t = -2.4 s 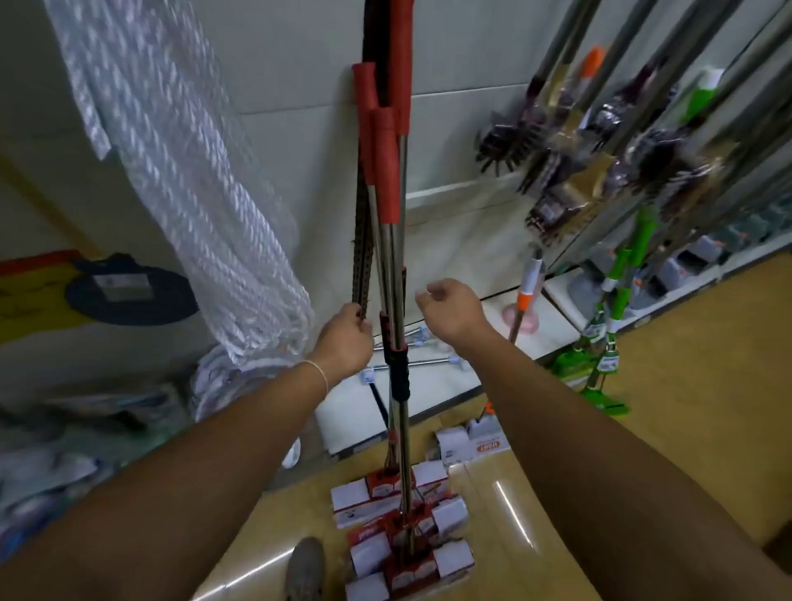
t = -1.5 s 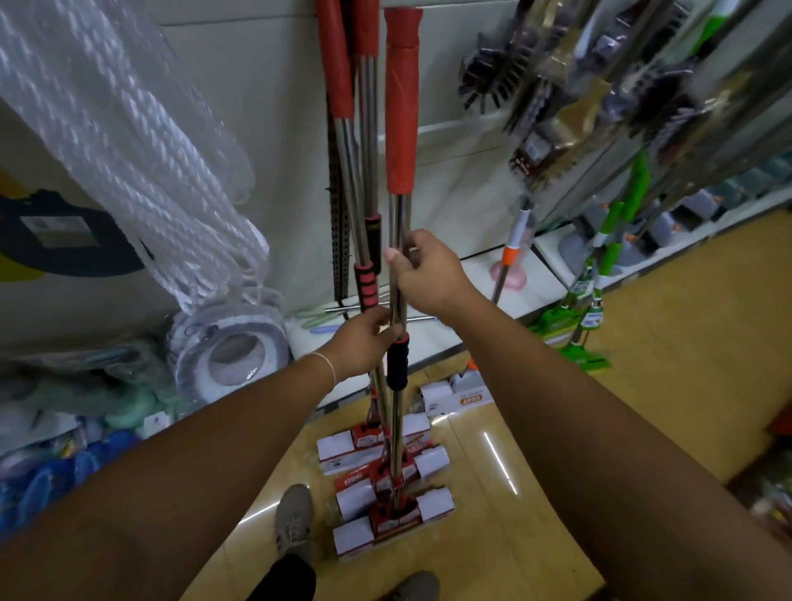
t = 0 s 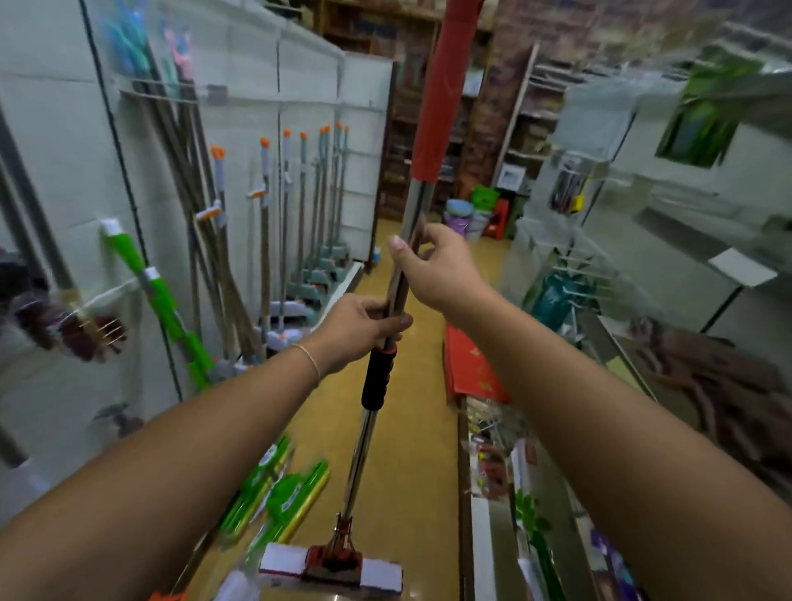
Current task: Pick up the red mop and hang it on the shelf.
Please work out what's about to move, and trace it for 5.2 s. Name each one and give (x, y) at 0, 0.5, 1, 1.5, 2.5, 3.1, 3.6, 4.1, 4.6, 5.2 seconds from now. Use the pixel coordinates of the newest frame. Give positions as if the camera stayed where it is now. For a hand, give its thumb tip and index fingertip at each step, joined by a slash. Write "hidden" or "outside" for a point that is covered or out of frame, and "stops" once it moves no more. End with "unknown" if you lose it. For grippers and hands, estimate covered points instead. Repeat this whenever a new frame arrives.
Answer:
red mop with black grip: (377, 378) (417, 268) (450, 232) (459, 215) (454, 177) (457, 176) (468, 167) (485, 165) (493, 156) (502, 149)
left hand: (410, 322)/(405, 324) (444, 229)/(440, 235) (470, 198)/(468, 201) (473, 188)/(472, 188) (469, 148)/(470, 149) (475, 145)/(477, 146) (494, 140)/(493, 141) (514, 134)/(516, 134) (529, 126)/(531, 127) (542, 115)/(542, 115)
right hand: (393, 233)/(398, 239) (436, 169)/(443, 185) (466, 152)/(469, 165) (469, 148)/(473, 154) (468, 122)/(469, 127) (473, 132)/(475, 132) (490, 121)/(494, 124) (512, 120)/(514, 123) (527, 110)/(529, 113) (543, 101)/(542, 103)

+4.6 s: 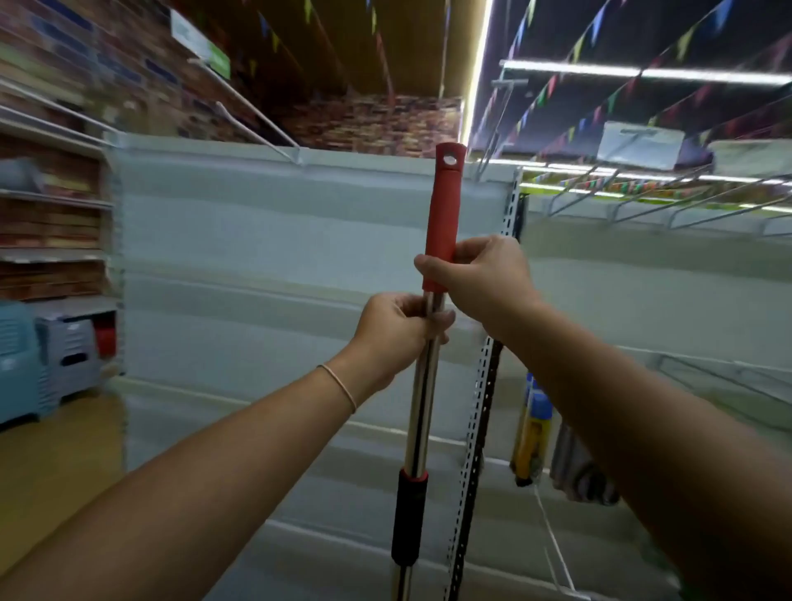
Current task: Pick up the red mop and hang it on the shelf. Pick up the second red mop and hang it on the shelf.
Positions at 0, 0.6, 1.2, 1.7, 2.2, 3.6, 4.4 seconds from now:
red mop with black grip: (408, 518) (427, 454) (446, 428) (456, 406) (460, 390) (502, 389) hidden
left hand: (450, 316)/(445, 315) (490, 273)/(489, 273) (489, 274)/(486, 275) (486, 280)/(481, 286) (484, 272)/(478, 279) outside unknown
right hand: (416, 257)/(429, 267) (459, 220)/(473, 229) (462, 229)/(476, 238) (460, 237)/(472, 243) (460, 235)/(475, 238) outside unknown

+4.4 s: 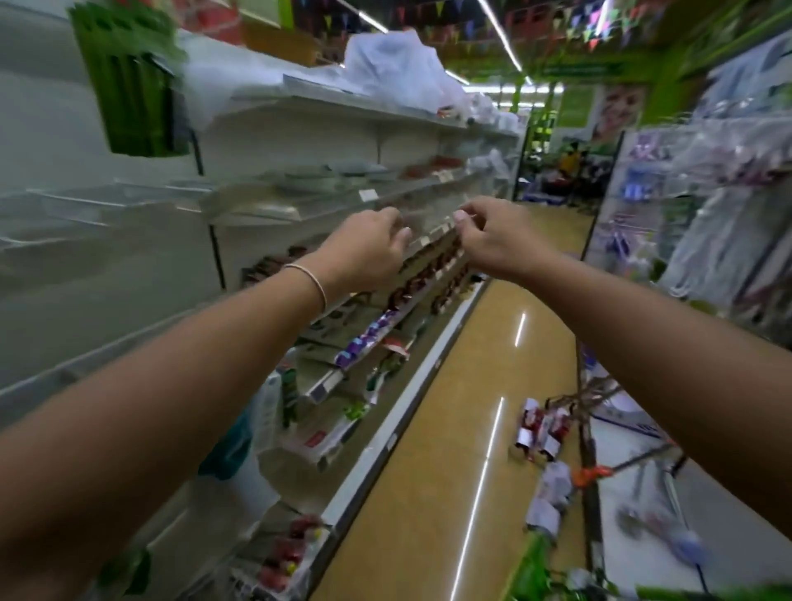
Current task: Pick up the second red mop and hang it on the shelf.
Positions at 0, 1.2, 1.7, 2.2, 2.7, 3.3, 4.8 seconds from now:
left hand: (409, 229)/(400, 229) (500, 228)/(499, 229) (522, 210)/(518, 215) (543, 202)/(541, 210) (591, 213)/(586, 219) (655, 254)/(660, 257) (661, 297)/(666, 302)
right hand: (456, 209)/(452, 217) (528, 226)/(534, 227) (548, 212)/(554, 214) (568, 208)/(574, 211) (617, 219)/(623, 222) (686, 263)/(693, 269) (699, 307)/(703, 311)

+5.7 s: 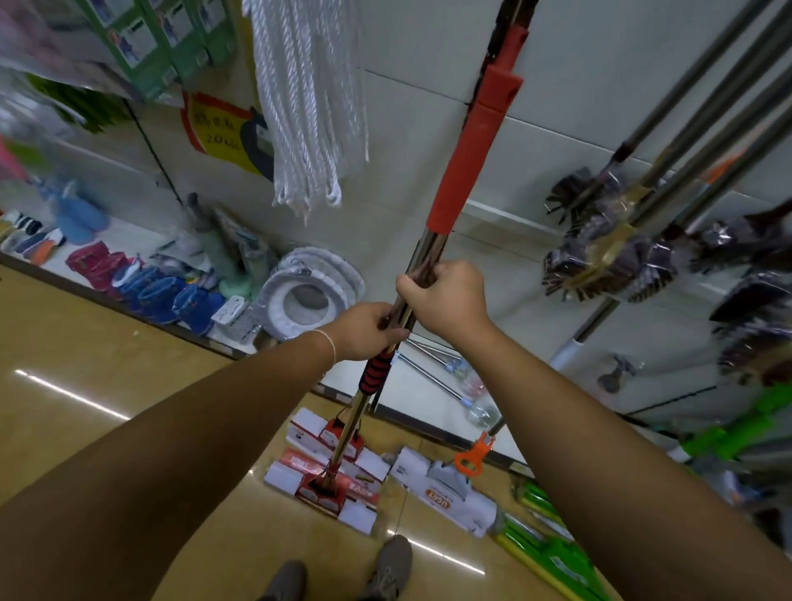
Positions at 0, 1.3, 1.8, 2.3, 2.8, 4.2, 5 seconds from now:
red mop with red-and-black ribbed grip: (376, 369) outside outside hidden hidden hidden hidden

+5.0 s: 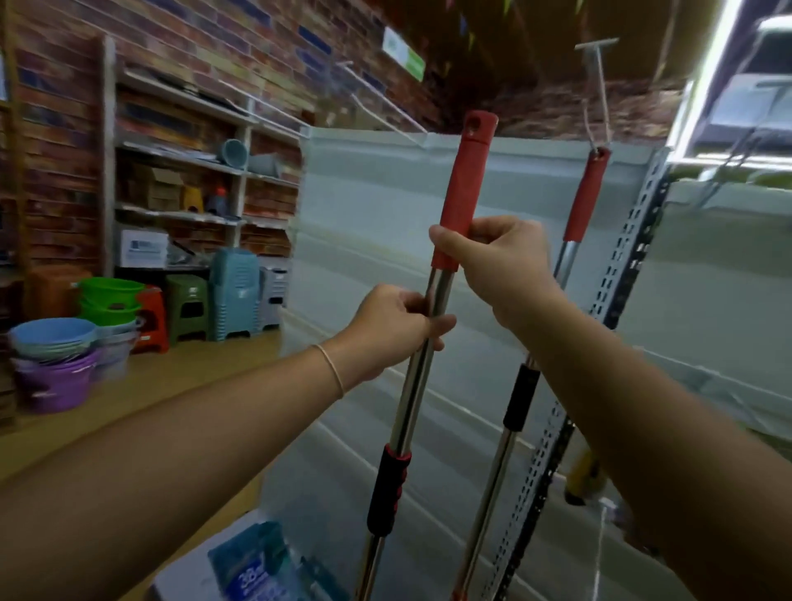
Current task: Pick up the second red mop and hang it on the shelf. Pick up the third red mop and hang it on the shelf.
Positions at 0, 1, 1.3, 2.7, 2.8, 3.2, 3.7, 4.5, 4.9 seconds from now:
red mop with red-and-black ribbed grip: (389, 491) (445, 405) (468, 411) (502, 390) (501, 390) (496, 394) (496, 394) hidden hidden
left hand: (452, 318)/(444, 316) (535, 266)/(526, 267) (551, 272)/(540, 277) (564, 276)/(554, 281) (557, 283)/(550, 283) (539, 291)/(542, 285) (683, 282)/(683, 268) unknown
right hand: (432, 224)/(444, 235) (525, 180)/(529, 191) (541, 192)/(542, 203) (562, 216)/(575, 227) (558, 213)/(580, 228) (573, 240)/(578, 263) outside unknown

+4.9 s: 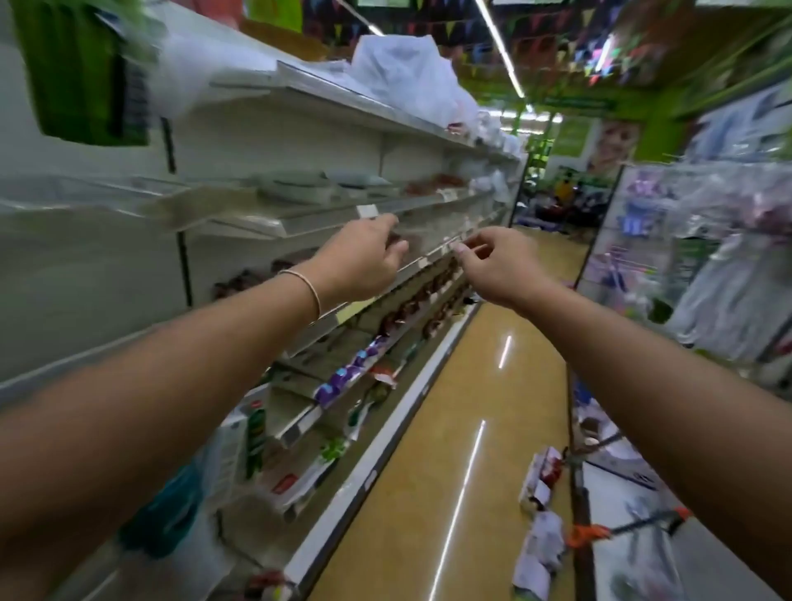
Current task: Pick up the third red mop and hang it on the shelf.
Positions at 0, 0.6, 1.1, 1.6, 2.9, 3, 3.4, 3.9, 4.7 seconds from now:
red mop with black grip: (615, 439) (615, 439) (615, 439) (615, 439) (615, 439) (615, 439) (615, 439) (615, 439) (684, 361)
left hand: (406, 243)/(394, 229) (476, 236)/(475, 232) (506, 226)/(505, 225) (524, 227)/(525, 223) (625, 243)/(625, 246) (637, 251)/(637, 254) (683, 280)/(694, 281) (697, 324)/(714, 326) (707, 346)/(724, 348)
right hand: (454, 243)/(458, 251) (511, 239)/(518, 243) (544, 231)/(549, 233) (547, 227)/(553, 228) (656, 245)/(660, 248) (668, 252)/(673, 256) (705, 283)/(712, 288) (722, 332)/(724, 339) (760, 349)/(757, 354)

